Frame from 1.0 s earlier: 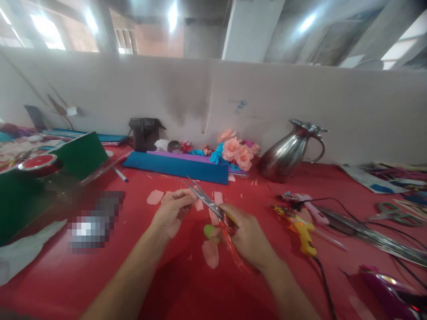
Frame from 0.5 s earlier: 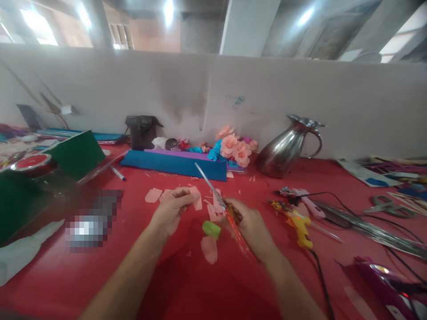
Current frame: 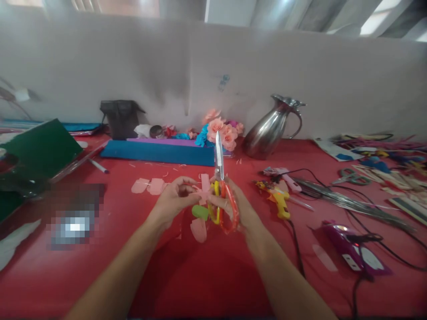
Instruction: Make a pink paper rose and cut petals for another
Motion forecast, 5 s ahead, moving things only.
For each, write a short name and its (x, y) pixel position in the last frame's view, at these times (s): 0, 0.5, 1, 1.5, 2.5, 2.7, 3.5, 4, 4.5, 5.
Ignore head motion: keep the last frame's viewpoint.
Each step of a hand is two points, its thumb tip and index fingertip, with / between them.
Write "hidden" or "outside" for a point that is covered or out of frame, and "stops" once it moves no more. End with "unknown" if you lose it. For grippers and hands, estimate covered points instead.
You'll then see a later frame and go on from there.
large scissors with orange and yellow handles: (221, 184) (223, 183) (206, 196) (208, 197) (210, 198) (210, 198) (210, 198) (210, 199) (212, 197) (221, 189)
small folded pink paper piece: (198, 191) (195, 187) (170, 174) (170, 172) (170, 173) (170, 173) (173, 175) (175, 176) (175, 175) (185, 183)
left hand: (201, 195)/(196, 186) (200, 191)/(199, 192) (178, 177)/(176, 179) (177, 177)/(176, 178) (179, 176)/(177, 181) (179, 176)/(176, 180) (182, 178)/(183, 180) (182, 177)/(179, 182) (182, 176)/(181, 181) (186, 179)/(185, 186)
right hand: (207, 196)/(212, 182) (206, 193)/(213, 181) (198, 212)/(203, 192) (204, 209)/(202, 194) (215, 206)/(204, 203) (217, 205)/(203, 200) (213, 205)/(205, 198) (212, 206)/(204, 201) (209, 207)/(208, 200) (216, 192)/(217, 191)

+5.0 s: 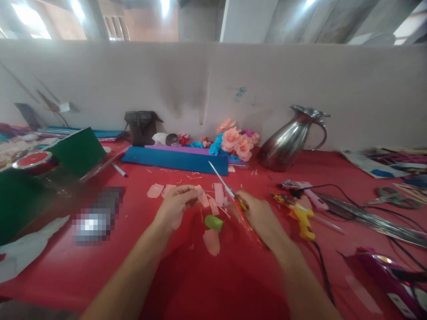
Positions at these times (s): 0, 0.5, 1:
large scissors with orange and yellow handles: (236, 201) (243, 202) (255, 209)
small folded pink paper piece: (200, 193) (211, 202) (214, 203)
left hand: (201, 189)/(200, 195) (210, 198)/(210, 203) (211, 201)/(207, 193)
right hand: (231, 204)/(231, 203) (239, 202)/(237, 199) (219, 206)/(215, 210)

